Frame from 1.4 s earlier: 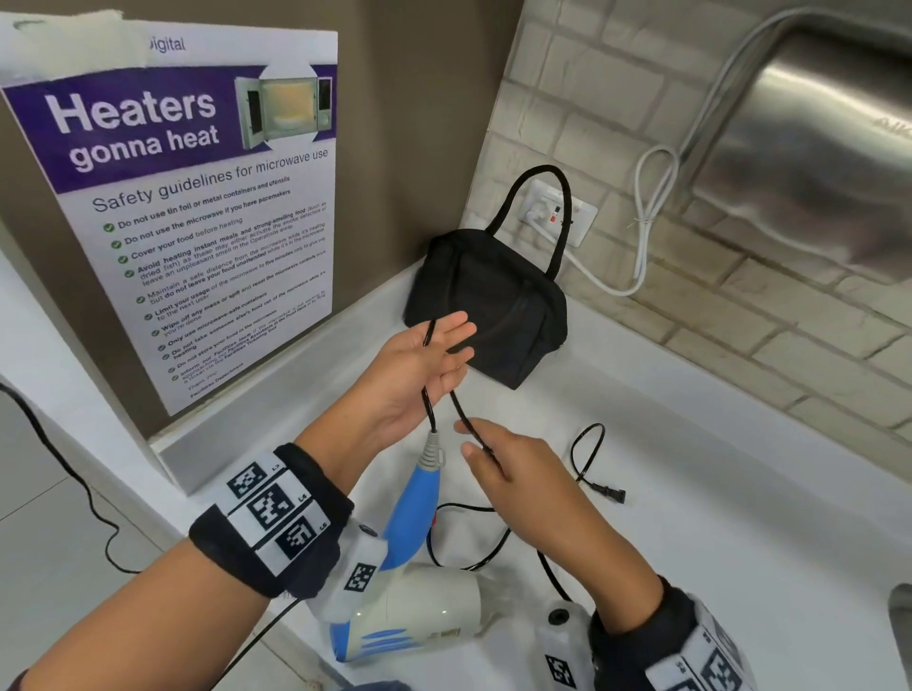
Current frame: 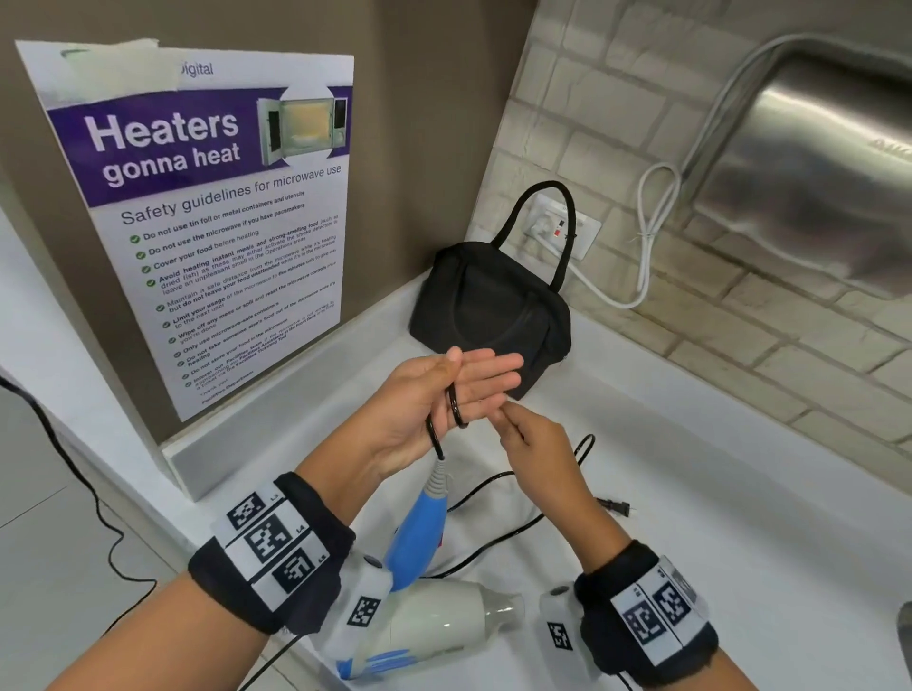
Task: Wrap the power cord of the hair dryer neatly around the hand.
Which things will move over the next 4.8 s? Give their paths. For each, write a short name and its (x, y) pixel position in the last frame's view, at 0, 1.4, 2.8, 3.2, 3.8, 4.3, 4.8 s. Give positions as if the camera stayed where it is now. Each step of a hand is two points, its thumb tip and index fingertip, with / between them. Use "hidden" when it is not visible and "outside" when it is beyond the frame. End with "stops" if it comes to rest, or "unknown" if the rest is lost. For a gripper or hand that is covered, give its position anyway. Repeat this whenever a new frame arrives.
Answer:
white and blue hair dryer: (413, 598) (415, 616) (414, 614) (414, 613) (414, 610) (410, 602) (413, 617)
black hair dryer power cord: (459, 420) (460, 419) (457, 433) (449, 424) (453, 418) (437, 401) (463, 440)
left hand: (460, 348)/(499, 353) (492, 403)/(527, 392) (494, 435)/(531, 413) (480, 410)/(521, 394) (471, 382)/(507, 387) (455, 363)/(474, 356) (491, 411)/(527, 431)

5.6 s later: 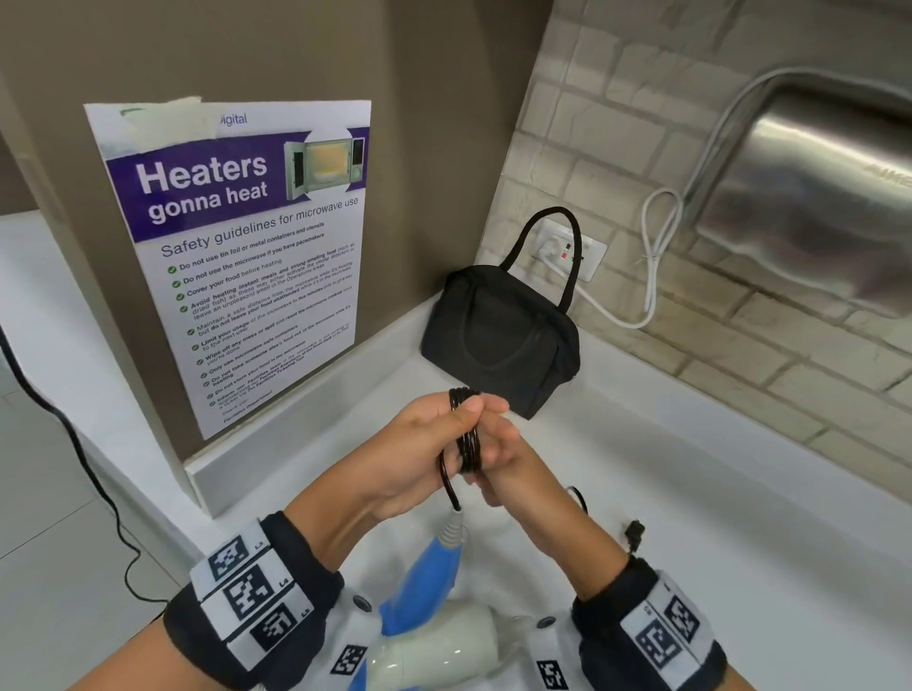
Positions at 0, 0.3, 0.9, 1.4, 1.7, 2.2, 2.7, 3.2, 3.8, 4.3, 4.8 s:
black hair dryer power cord: (466, 435) (446, 415) (475, 454) (457, 423) (453, 415) (465, 416) (477, 449) (493, 455) (498, 448) (491, 442) (451, 418)
left hand: (483, 401)/(511, 422) (455, 376)/(485, 372) (494, 414)/(524, 435) (477, 401)/(498, 386) (468, 393)/(480, 377) (483, 405)/(504, 396) (483, 404)/(511, 431) (502, 402)/(491, 448) (490, 399)/(498, 437) (480, 391)/(489, 425) (442, 370)/(465, 384)
right hand: (468, 449)/(462, 472) (463, 466)/(456, 483) (497, 383)/(501, 391) (487, 437)/(480, 474) (470, 462)/(467, 477) (492, 440)/(483, 460) (504, 380)/(477, 407) (496, 394)/(482, 440) (507, 397)/(488, 432) (518, 401)/(505, 410) (512, 484)/(484, 444)

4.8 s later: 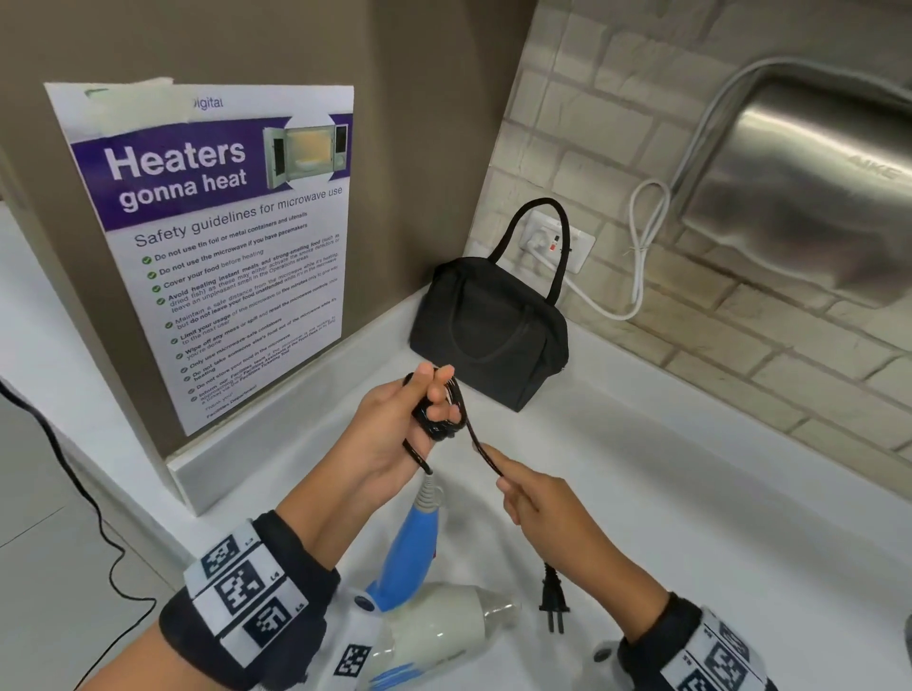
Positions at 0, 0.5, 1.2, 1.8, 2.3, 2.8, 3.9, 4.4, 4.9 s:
white and blue hair dryer: (415, 607) (413, 607) (419, 632) (419, 626) (420, 622) (420, 607) (417, 620) (415, 618) (415, 611)
black hair dryer power cord: (439, 410) (443, 406) (477, 442) (482, 460) (479, 453) (432, 421) (475, 448) (481, 436) (468, 429)
left hand: (429, 363)/(452, 377) (451, 377)/(470, 364) (490, 406)/(514, 448) (486, 398)/(484, 439) (476, 394)/(479, 437) (412, 382)/(424, 390) (470, 390)/(474, 426) (475, 407)/(503, 427) (457, 388)/(439, 420)
right hand: (500, 476)/(472, 436) (480, 485)/(460, 454) (502, 404)/(509, 416) (483, 397)/(486, 438) (494, 411)/(488, 429) (525, 482)/(512, 515) (482, 408)/(460, 427) (496, 392)/(490, 427) (517, 444)/(507, 469)

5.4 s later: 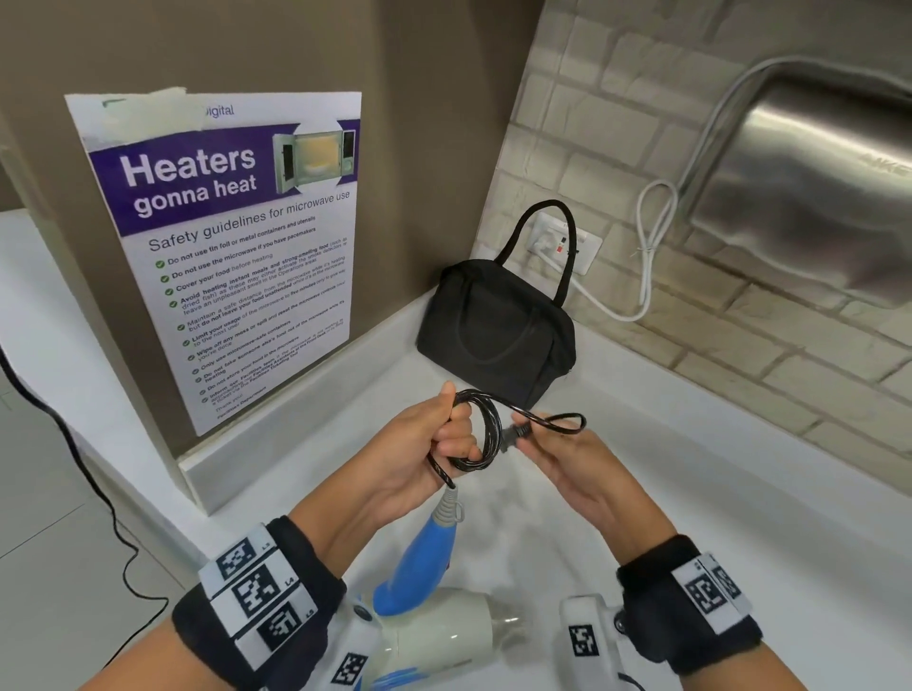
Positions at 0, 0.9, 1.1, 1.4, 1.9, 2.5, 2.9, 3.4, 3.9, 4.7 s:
black hair dryer power cord: (479, 430) (485, 430) (480, 424) (477, 425) (483, 430) (454, 411) (449, 412) (457, 416) (470, 420) (482, 416)
left hand: (453, 382)/(455, 414) (460, 384)/(493, 417) (456, 378)/(487, 418) (454, 381)/(488, 406) (456, 383)/(488, 413) (434, 367)/(460, 385) (423, 371)/(464, 398) (437, 369)/(453, 402) (449, 371)/(485, 429) (453, 377)/(491, 407)
right hand: (529, 422)/(513, 418) (484, 430)/(475, 410) (477, 434)/(465, 419) (475, 427)/(468, 415) (467, 443)/(450, 438) (532, 516)/(506, 513) (507, 449)/(493, 478) (552, 468)/(548, 494) (545, 426)/(520, 443) (482, 426)/(470, 411)

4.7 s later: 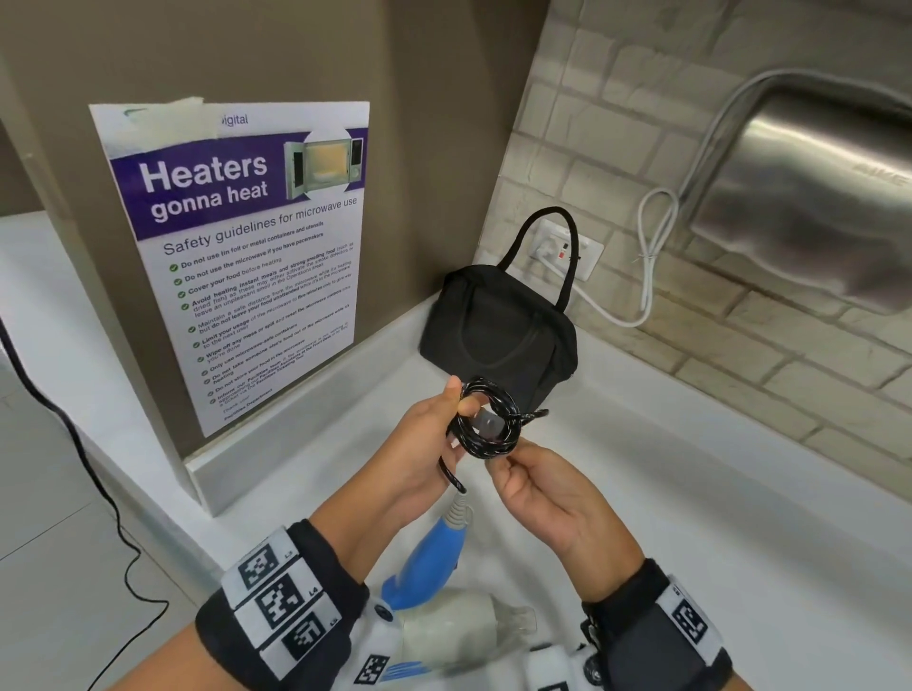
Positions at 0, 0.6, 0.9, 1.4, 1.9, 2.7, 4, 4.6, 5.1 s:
black hair dryer power cord: (486, 419) (497, 429) (489, 423) (472, 417) (457, 413) (452, 411) (491, 429) (468, 419) (473, 423)
left hand: (457, 381)/(495, 409) (464, 380)/(488, 417) (453, 375)/(473, 405) (442, 379)/(491, 400) (438, 367)/(461, 395) (458, 363)/(464, 377) (494, 374)/(514, 397) (443, 354)/(479, 397) (466, 366)/(492, 390)
right hand: (486, 429)/(473, 414) (489, 439)/(487, 429) (494, 434)/(473, 417) (489, 459)/(467, 425) (520, 541)/(492, 527) (508, 484)/(490, 513) (485, 438)/(465, 440) (502, 467)/(467, 479) (538, 493)/(517, 511)

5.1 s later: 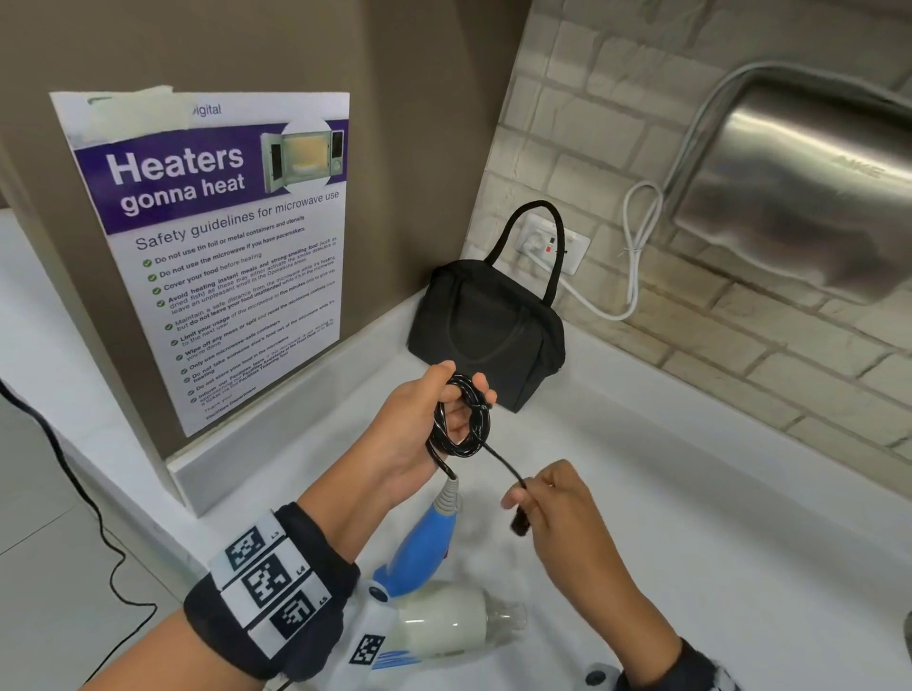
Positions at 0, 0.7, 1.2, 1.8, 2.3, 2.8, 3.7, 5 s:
left hand: (451, 361)/(477, 384) (442, 365)/(472, 373) (449, 365)/(484, 386) (453, 378)/(484, 393) (447, 368)/(487, 385) (479, 360)/(475, 376) (466, 354)/(474, 368) (446, 373)/(478, 387)
right hand: (525, 487)/(504, 505) (496, 450)/(493, 419) (468, 455)/(466, 428) (473, 442)/(458, 410) (477, 441)/(504, 388) (498, 490)/(470, 488) (481, 479)/(466, 509) (494, 438)/(483, 470)

